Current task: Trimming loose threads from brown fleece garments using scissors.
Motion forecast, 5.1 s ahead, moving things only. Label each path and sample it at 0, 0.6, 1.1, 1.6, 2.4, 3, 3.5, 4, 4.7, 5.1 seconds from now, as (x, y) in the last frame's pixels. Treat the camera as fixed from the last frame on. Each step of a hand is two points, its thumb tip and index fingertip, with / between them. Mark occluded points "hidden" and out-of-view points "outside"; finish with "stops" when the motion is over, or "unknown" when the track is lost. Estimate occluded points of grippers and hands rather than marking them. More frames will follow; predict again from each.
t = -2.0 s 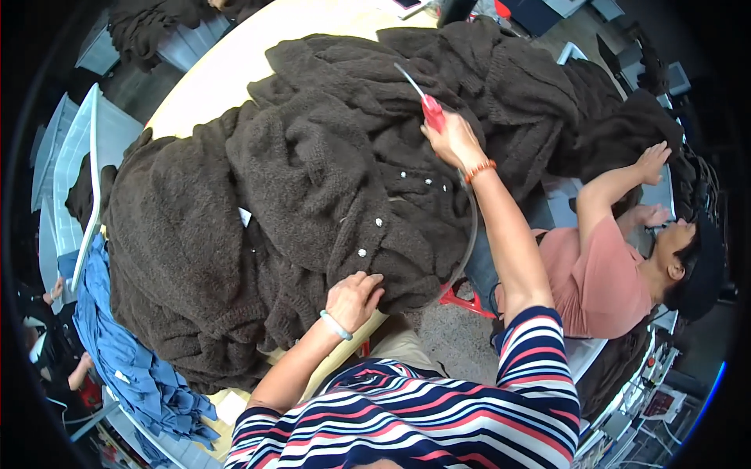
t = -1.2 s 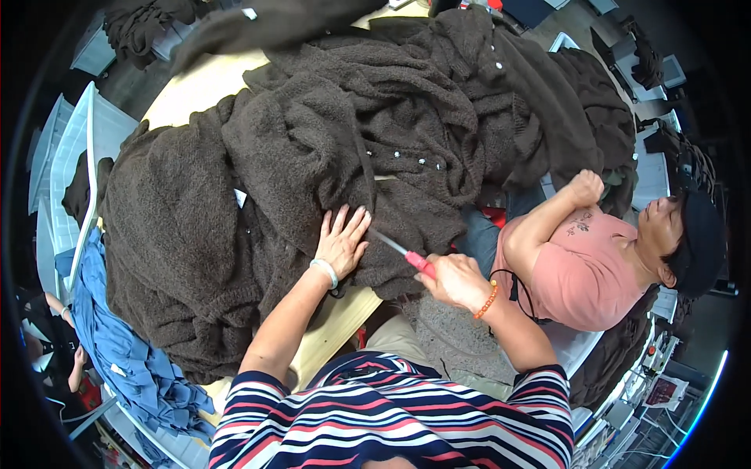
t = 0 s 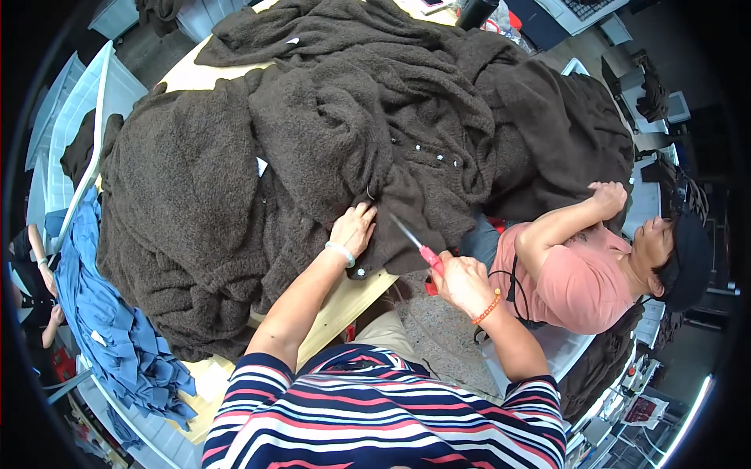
red-handled thread scissors: (425, 252) (432, 233) (426, 274) (419, 280) (400, 295) (409, 302) (429, 154) (434, 220) (407, 155) (393, 237)
brown fleece cardigan with buttons: (334, 158) (340, 154) (331, 173) (325, 167) (326, 166) (339, 167) (343, 163) (348, 161) (335, 153) (329, 161)
left hand: (371, 226)/(377, 204) (377, 188)/(385, 173) (364, 266)/(367, 239) (356, 234)/(348, 220) (343, 219)/(346, 210) (381, 228)/(379, 231) (367, 212)/(358, 187) (367, 239)/(334, 237) (322, 284)/(309, 270) (338, 227)/(333, 220)
right hand: (432, 270)/(443, 263) (438, 252)/(448, 245) (438, 293)/(446, 284) (426, 299)/(434, 286) (418, 309)/(426, 302) (420, 318)/(424, 307) (431, 179)/(428, 160) (446, 240)/(442, 222) (411, 166)/(413, 143) (403, 257)/(399, 235)

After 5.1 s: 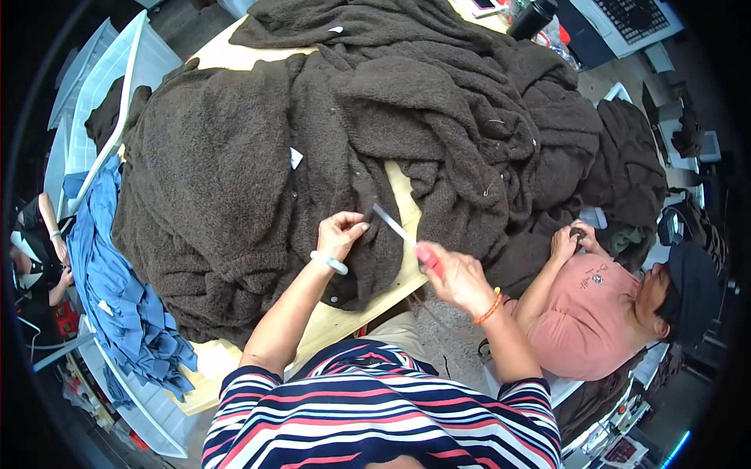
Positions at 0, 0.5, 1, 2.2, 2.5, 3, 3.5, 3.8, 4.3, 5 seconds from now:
red-handled thread scissors: (420, 249) (410, 291) (397, 261) (405, 235) (398, 231) (408, 308) (427, 270) (425, 313) (373, 170) (461, 138)
brown fleece cardigan with buttons: (364, 158) (364, 164) (363, 158) (360, 147) (359, 146) (353, 155) (357, 162) (354, 158) (350, 175) (378, 174)
left hand: (365, 227)/(360, 219) (352, 244)/(347, 234) (364, 212)/(358, 220) (368, 174)/(363, 178) (360, 180)/(359, 177) (365, 229)/(360, 232) (366, 261)/(367, 259) (370, 258)/(368, 264) (328, 276)/(311, 262) (396, 300)/(407, 274)
right hand: (426, 270)/(426, 247) (418, 308)/(420, 293) (405, 278)/(410, 262) (411, 254)/(418, 242) (407, 251)/(416, 248) (419, 324)/(423, 311) (433, 292)/(437, 279) (433, 331)/(436, 318) (360, 203)/(387, 189) (452, 161)/(454, 149)

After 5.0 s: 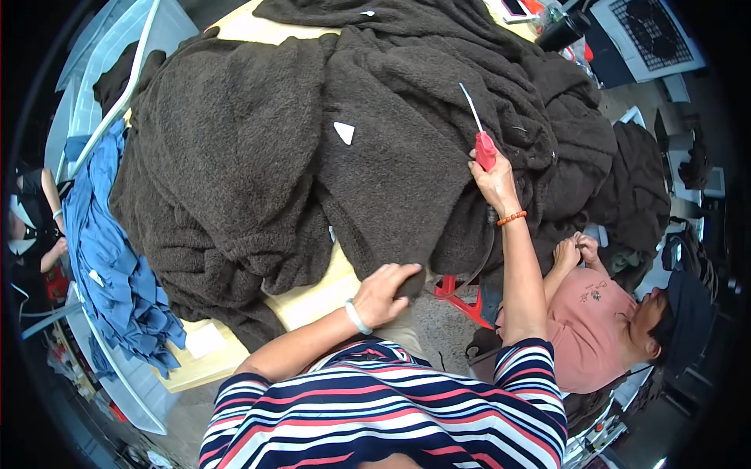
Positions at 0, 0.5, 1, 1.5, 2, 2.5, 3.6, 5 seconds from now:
red-handled thread scissors: (482, 138) (432, 160) (387, 141) (288, 229) (338, 226) (394, 237) (397, 284) (388, 279)
brown fleece cardigan with buttons: (397, 164) (379, 182) (384, 166) (364, 164) (376, 163) (346, 163) (342, 171) (336, 176)
left hand: (401, 294)/(416, 269) (296, 294)/(295, 289) (397, 336)/(400, 318) (369, 311)/(365, 300) (409, 263)/(413, 231) (221, 124)/(219, 104) (344, 258)/(330, 250) (335, 242)/(343, 236)
right hand: (470, 161)/(473, 149) (429, 184)/(433, 176) (374, 157)/(366, 151) (305, 244)/(301, 226) (384, 275)/(380, 263) (390, 259)/(401, 235) (403, 302)/(406, 275) (400, 291)/(404, 286)

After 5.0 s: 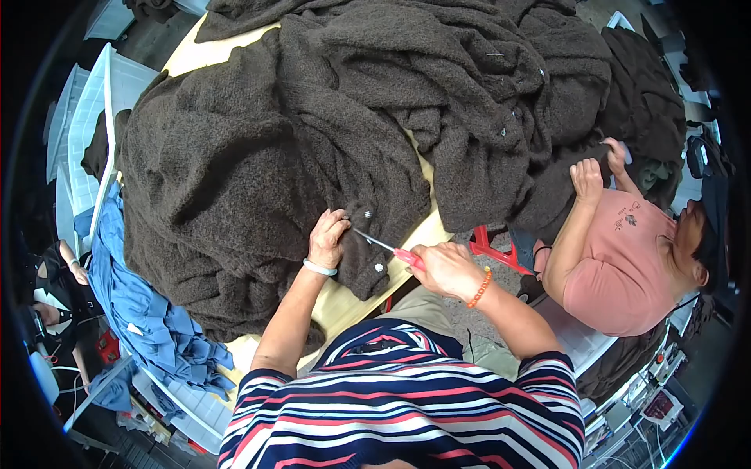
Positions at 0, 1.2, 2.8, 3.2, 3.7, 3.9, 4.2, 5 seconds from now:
red-handled thread scissors: (399, 253) (415, 277) (416, 289) (420, 278) (417, 287) (414, 286) (420, 272) (409, 173)
brown fleece cardigan with buttons: (323, 164) (322, 156) (323, 163) (323, 163) (321, 158) (321, 159) (319, 159) (323, 143)
left hand: (341, 229)/(347, 221) (364, 230)/(362, 213) (357, 244)/(356, 234) (364, 250)/(363, 231) (363, 235)/(358, 235) (362, 236)/(358, 237) (364, 239)/(362, 233) (364, 256)/(337, 236)
right hand: (414, 263)/(419, 257) (422, 290)/(429, 281) (428, 302)/(429, 289) (430, 293)/(435, 282) (428, 304)/(436, 294) (427, 302)/(433, 292) (434, 288)/(438, 275) (402, 202)/(415, 161)

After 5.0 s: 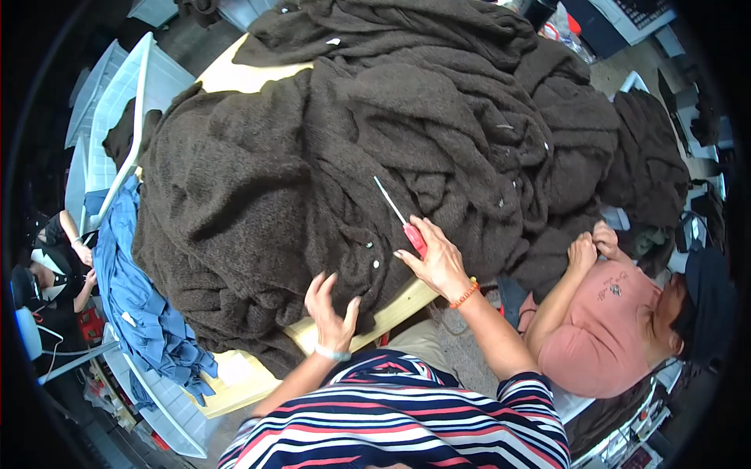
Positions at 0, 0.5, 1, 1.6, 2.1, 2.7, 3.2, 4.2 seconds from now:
red-handled thread scissors: (408, 229) (388, 231) (575, 208) (547, 188) (437, 222) (370, 237) (386, 224) (397, 222)
brown fleece cardigan with buttons: (334, 188) (354, 180) (430, 112) (447, 128) (408, 94) stops
brown fleece cardigan with buttons: (174, 152) (174, 152) (174, 152) (249, 179) (276, 174) (255, 171) (253, 170) (249, 174)
left hand: (357, 298)/(335, 277) (348, 275)/(364, 260) (393, 69)/(425, 75) (358, 237)/(331, 187) (220, 223)/(212, 199) (204, 236)/(164, 219) (302, 220)/(290, 161) (281, 199)/(273, 170)
right hand: (398, 254)/(415, 218) (393, 269)/(390, 226) (533, 264)/(553, 206) (533, 199)/(538, 177) (435, 240)/(433, 209) (373, 254)/(367, 222) (392, 242)/(383, 214) (404, 231)/(401, 210)

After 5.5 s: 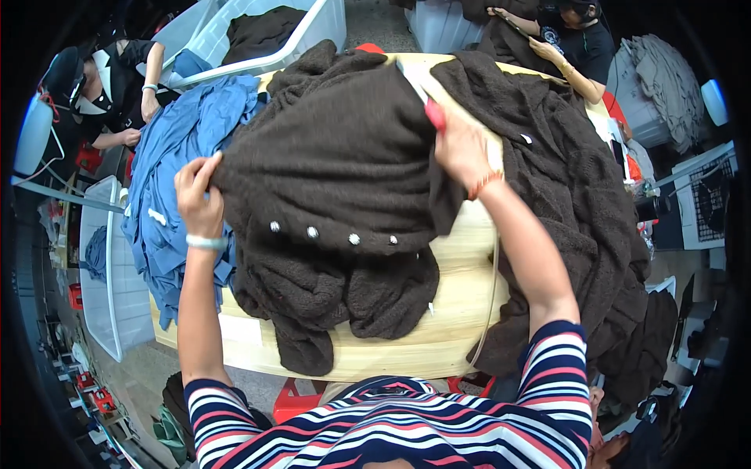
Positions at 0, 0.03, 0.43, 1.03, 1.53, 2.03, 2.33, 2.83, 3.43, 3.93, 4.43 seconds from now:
red-handled thread scissors: (431, 107) (432, 90) (481, 107) (410, 262) (410, 265) (439, 273) (447, 291) (428, 289) (423, 282) (407, 269) (470, 260)
brown fleece cardigan with buttons: (340, 158) (345, 152) (367, 164) (370, 156) (368, 158) (372, 162) (372, 158) (371, 158) (372, 161) (369, 160) (375, 163)
left hand: (219, 186)/(229, 159) (218, 178)/(227, 153) (304, 246)/(314, 237) (316, 201)/(319, 198) (313, 204)/(320, 200) (358, 237)/(359, 240) (367, 232)/(370, 235) (359, 233)/(364, 232) (350, 233)/(354, 235) (329, 211)/(331, 211) (292, 149)/(276, 159)
right hand: (438, 139)/(436, 113) (438, 117)/(436, 92) (469, 123)/(479, 108) (411, 279)/(411, 255) (406, 277)/(417, 266) (435, 289)/(441, 274) (447, 306)/(455, 294) (429, 303)/(437, 290) (421, 297)/(433, 287) (410, 287)/(419, 276) (463, 274)/(467, 264)

